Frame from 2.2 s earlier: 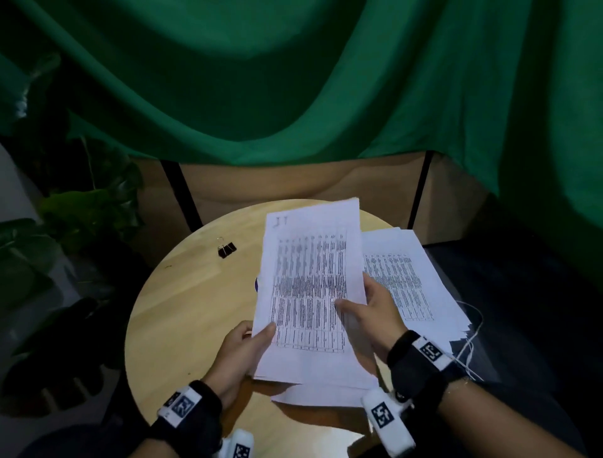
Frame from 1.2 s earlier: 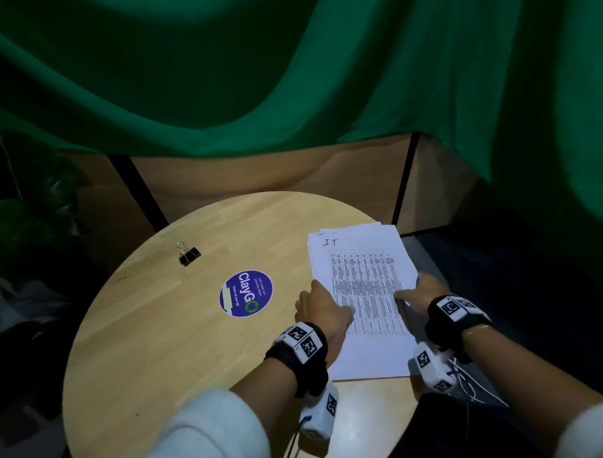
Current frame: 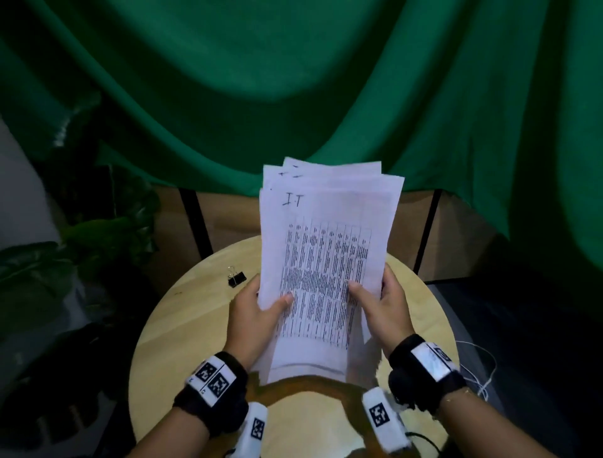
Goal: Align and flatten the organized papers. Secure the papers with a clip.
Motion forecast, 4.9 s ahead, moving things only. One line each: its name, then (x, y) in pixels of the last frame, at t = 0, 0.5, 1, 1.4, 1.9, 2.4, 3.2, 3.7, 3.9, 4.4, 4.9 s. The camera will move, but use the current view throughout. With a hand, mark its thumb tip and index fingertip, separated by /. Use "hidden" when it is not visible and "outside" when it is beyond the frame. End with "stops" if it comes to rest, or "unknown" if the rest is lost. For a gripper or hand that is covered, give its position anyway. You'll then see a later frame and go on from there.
stack of printed papers marked IT: (322, 279) (283, 309) (286, 310) (291, 309) (272, 258) (285, 294) (286, 324) (289, 323) (288, 315) (309, 309) (301, 362)
left hand: (290, 296)/(284, 276) (255, 295)/(254, 289) (260, 294)/(258, 288) (266, 301)/(264, 293) (252, 272)/(244, 253) (222, 298)/(222, 276) (237, 337)/(233, 327) (242, 342)/(239, 333) (234, 325)/(234, 317) (225, 320)/(238, 317) (243, 308)/(246, 320)
right hand: (354, 285)/(357, 264) (315, 290)/(319, 279) (317, 291)/(322, 277) (319, 307)/(325, 291) (332, 305)/(334, 290) (347, 298)/(357, 277) (335, 335)/(344, 316) (336, 345)/(342, 328) (343, 332)/(346, 314) (353, 346)/(358, 326) (325, 304)/(330, 263)

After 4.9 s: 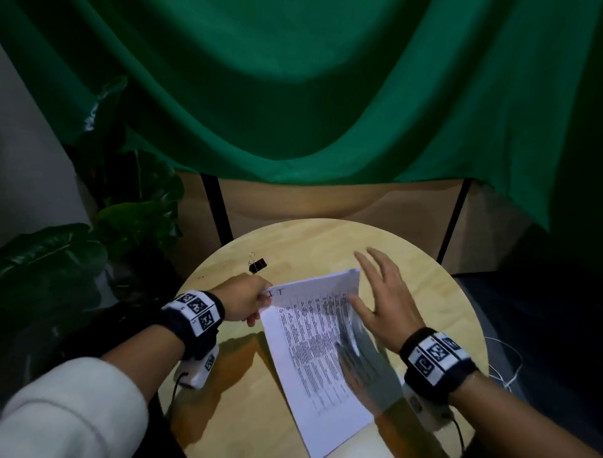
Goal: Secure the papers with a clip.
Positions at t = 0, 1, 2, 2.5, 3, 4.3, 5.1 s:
stack of printed papers marked IT: (325, 351) (316, 363) (296, 410) (295, 407) (291, 404) (303, 346) (306, 339)
black binder clip: (257, 265) (262, 266) (293, 375) (290, 377) (298, 311) (308, 267) (305, 279)
left hand: (267, 295)/(271, 308) (255, 264)/(254, 260) (290, 384)/(293, 348) (294, 378)/(287, 364) (301, 302)/(298, 299) (275, 338)/(277, 329) (274, 333)/(265, 325)
right hand: (352, 295)/(358, 253) (322, 292)/(327, 295) (322, 330)/(325, 320) (320, 329)/(326, 325) (315, 323)/(319, 329) (341, 340)/(338, 321) (338, 327)/(346, 324)

